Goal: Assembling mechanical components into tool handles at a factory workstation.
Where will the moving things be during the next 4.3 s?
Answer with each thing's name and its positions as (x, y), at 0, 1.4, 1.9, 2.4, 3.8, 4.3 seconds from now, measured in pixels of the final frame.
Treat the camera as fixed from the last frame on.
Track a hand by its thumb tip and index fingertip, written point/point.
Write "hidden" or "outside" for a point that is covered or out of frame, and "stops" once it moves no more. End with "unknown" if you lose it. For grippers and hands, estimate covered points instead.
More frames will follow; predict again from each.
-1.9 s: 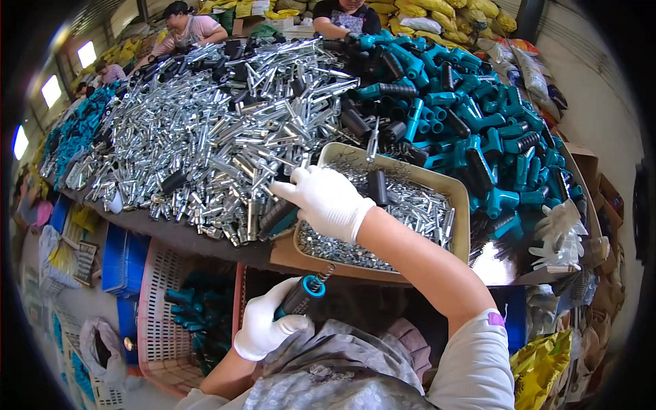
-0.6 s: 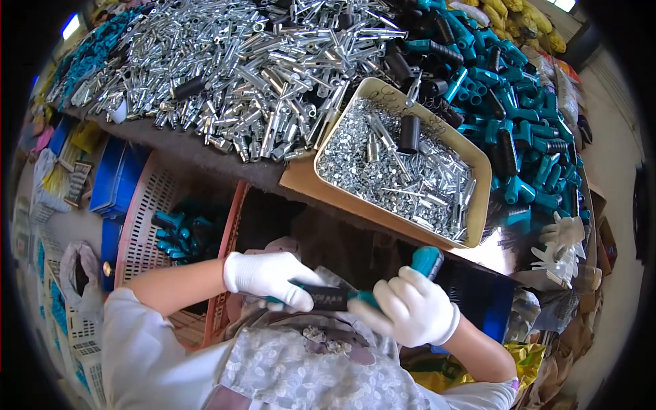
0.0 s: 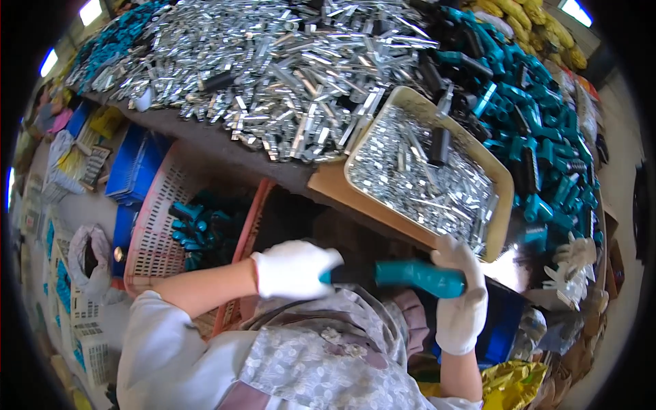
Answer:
teal and black tool barrel: (351, 274) (332, 296) (331, 271) (352, 274) (365, 290) (372, 299)
teal pistol-grip handle: (425, 278) (377, 304) (374, 328) (416, 299) (430, 308) (424, 305)
steel nozzle tube: hidden hidden hidden (307, 231) (321, 262) (327, 271)
left hand: (333, 298)/(342, 272) (317, 287)/(321, 274) (292, 126)/(292, 112) (315, 235)/(319, 228) (325, 271)/(336, 258) (325, 296)/(344, 257)
right hand: (486, 281)/(451, 244) (385, 297)/(387, 287) (335, 293)/(332, 279) (339, 286)/(350, 244) (349, 295)/(354, 276) (356, 307)/(354, 290)

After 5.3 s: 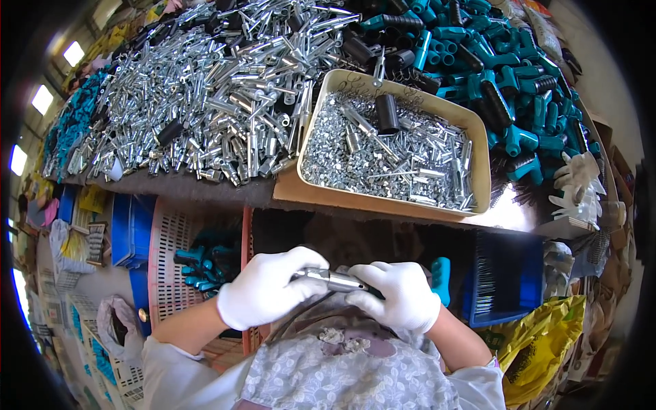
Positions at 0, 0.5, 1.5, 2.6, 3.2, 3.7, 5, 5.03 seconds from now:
teal and black tool barrel: (369, 288) (361, 281) hidden (341, 267) (319, 230) (338, 245) (345, 271) (346, 272)
teal pistol-grip handle: (440, 280) (428, 278) (397, 240) (379, 310) (403, 252) hidden (424, 274) (422, 276)
steel nozzle tube: (314, 274) (306, 266) hidden hidden (229, 159) (232, 55) hidden hidden
left hand: (321, 293)/(322, 264) (314, 280)/(323, 241) (325, 253)/(347, 241) (311, 198)/(339, 201) (213, 165)/(237, 155) (258, 72)/(255, 68) (325, 265)/(321, 253) (326, 269)/(322, 256)
right hand: (350, 302)/(354, 278) (340, 288)/(349, 272) (324, 270)/(321, 257) (315, 274)/(332, 278) (315, 232)/(317, 224) (318, 252)/(321, 241) (340, 269)/(338, 258) (339, 271)/(338, 261)

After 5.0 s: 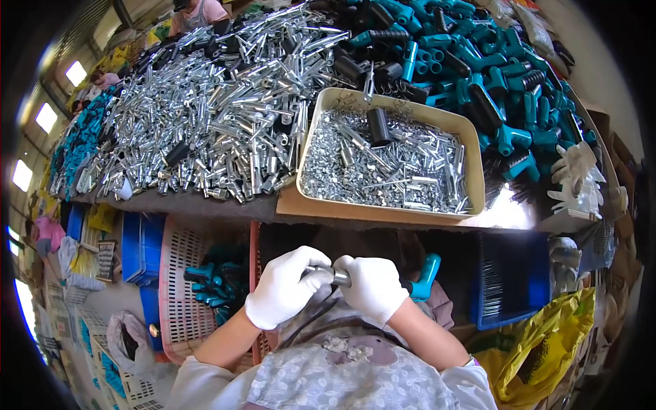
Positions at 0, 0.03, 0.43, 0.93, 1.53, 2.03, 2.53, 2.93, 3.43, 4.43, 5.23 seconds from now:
teal and black tool barrel: (348, 279) (349, 280) (348, 296) (359, 291) (354, 285) (356, 284) (363, 282) (359, 285) hidden hidden (194, 243)
teal pistol-grip handle: (425, 278) (423, 280) (411, 281) (426, 277) (430, 280) (434, 280) (412, 271) (319, 306) (348, 285) hidden (174, 261)
steel nozzle tube: (320, 272) (320, 274) (324, 291) (340, 287) (335, 282) (327, 278) (346, 284) (402, 259) hidden hidden (216, 226)
left hand: (327, 273)/(323, 262) (328, 276)/(324, 264) (329, 295)/(330, 281) (330, 298)/(344, 288) (332, 290)/(338, 280) (332, 289)/(337, 274) (340, 302)/(346, 294) (323, 309)/(326, 280) (346, 301)/(344, 277) (365, 282)/(360, 282) (187, 275)/(174, 260)
right hand: (343, 277)/(341, 267) (342, 279)/(341, 270) (338, 305)/(337, 295) (351, 296)/(352, 294) (351, 288)/(349, 283) (355, 286)/(352, 283) (347, 288)/(346, 279) (416, 239)/(405, 241) (363, 246)/(356, 243) (352, 261)/(354, 253) (390, 256)/(382, 257)

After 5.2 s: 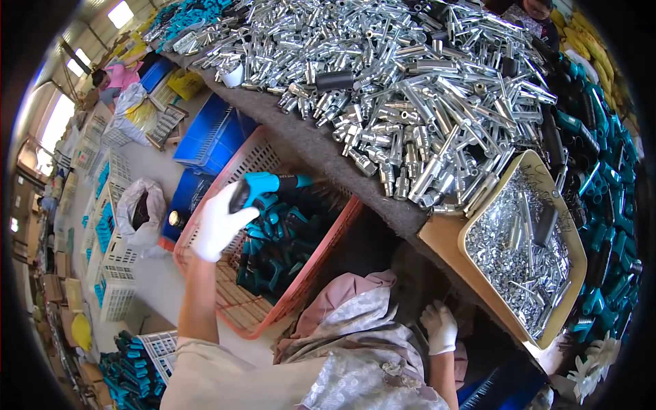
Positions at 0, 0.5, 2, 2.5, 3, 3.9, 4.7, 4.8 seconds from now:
teal pistol-grip handle: (251, 189) (263, 201) hidden hidden hidden hidden hidden hidden
steel piston rod: (527, 217) (527, 217) hidden (483, 180) (437, 242) hidden hidden hidden
slotted steel sleeve: hidden hidden hidden (440, 50) (478, 282) (438, 303) (450, 321) (441, 331)
dark coil spring: hidden hidden hidden hidden hidden (531, 265) (465, 341) (464, 348)
left hand: (258, 212)/(251, 186) (275, 222)/(278, 210) (538, 204)/(541, 196) (481, 178)/(483, 179) (440, 249)/(444, 241) (431, 323)/(426, 273) (444, 326)/(454, 281) (423, 340)/(450, 312)
right hand: (443, 308)/(435, 303) (423, 319)/(418, 314) (535, 115)/(528, 113) (432, 74)/(428, 66) (492, 304)/(500, 279) (525, 272)/(538, 265) (458, 351)/(470, 332) (453, 352)/(465, 334)

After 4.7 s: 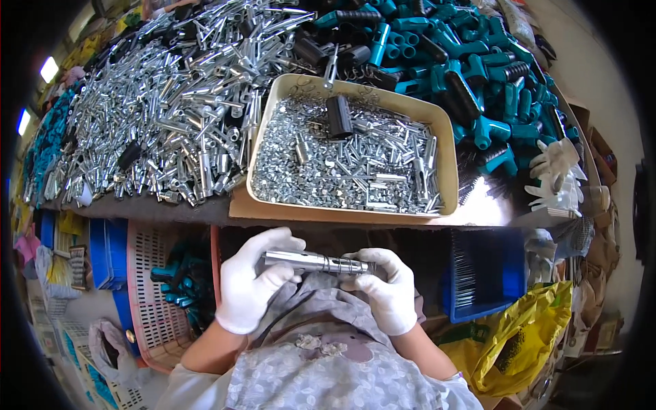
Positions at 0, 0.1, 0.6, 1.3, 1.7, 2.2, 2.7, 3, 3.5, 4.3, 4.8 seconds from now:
slotted steel sleeve: (311, 261) (318, 275) (317, 283) (307, 271) (300, 262) (294, 265) (291, 294) (306, 302) (301, 304) (303, 287) (310, 284)
dark coil spring: (357, 266) (363, 273) (351, 271) (340, 251) (330, 235) (319, 235) (327, 282) (342, 292) (339, 293) (341, 279) (342, 271)
thin steel firing pin: hidden hidden hidden (355, 233) (318, 286) (308, 283) (375, 272) (356, 287) (345, 292) hidden hidden
left hand: (288, 271)/(280, 228) (303, 293)/(307, 254) (318, 298)/(316, 275) (311, 292)/(307, 262) (304, 280)/(298, 251) (297, 282)/(291, 257) (295, 308)/(291, 283) (308, 314)/(308, 292) (303, 316)/(304, 294) (308, 300)/(304, 278) (311, 299)/(309, 277)
right hand: (354, 280)/(358, 256) (354, 284)/(355, 261) (396, 191)/(396, 179) (375, 262)/(366, 263) (336, 286)/(321, 290) (326, 290)/(322, 283) (395, 273)/(392, 267) (351, 294)/(349, 285) (334, 305)/(338, 281) (343, 305)/(337, 275) (495, 148)/(493, 142)

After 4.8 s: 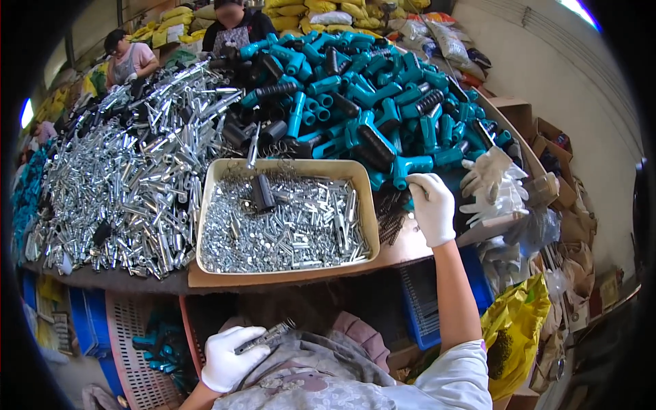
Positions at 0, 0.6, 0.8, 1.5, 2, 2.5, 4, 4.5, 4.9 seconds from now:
teal tubular housing: hidden hidden (320, 138) (304, 335) (284, 363) (301, 343) (258, 341) (272, 339) (269, 338)
small steel pin: hidden hidden hidden hidden hidden (311, 244) hidden (249, 295) (277, 332)
left hand: (267, 351)/(261, 332) (269, 348)/(262, 331) (265, 350)/(256, 331) (275, 358)/(266, 335) (292, 380)/(291, 347) (298, 361)/(295, 331) (267, 352)/(264, 333) (279, 354)/(272, 326) (274, 351)/(267, 327)
right hand: (412, 184)/(409, 178) (330, 150)/(314, 142) (337, 139)/(326, 130) (315, 343)/(312, 321) (291, 367)/(273, 335) (311, 245)/(313, 240) (276, 336)/(275, 325) (257, 295)/(255, 289) (290, 331)/(283, 325)

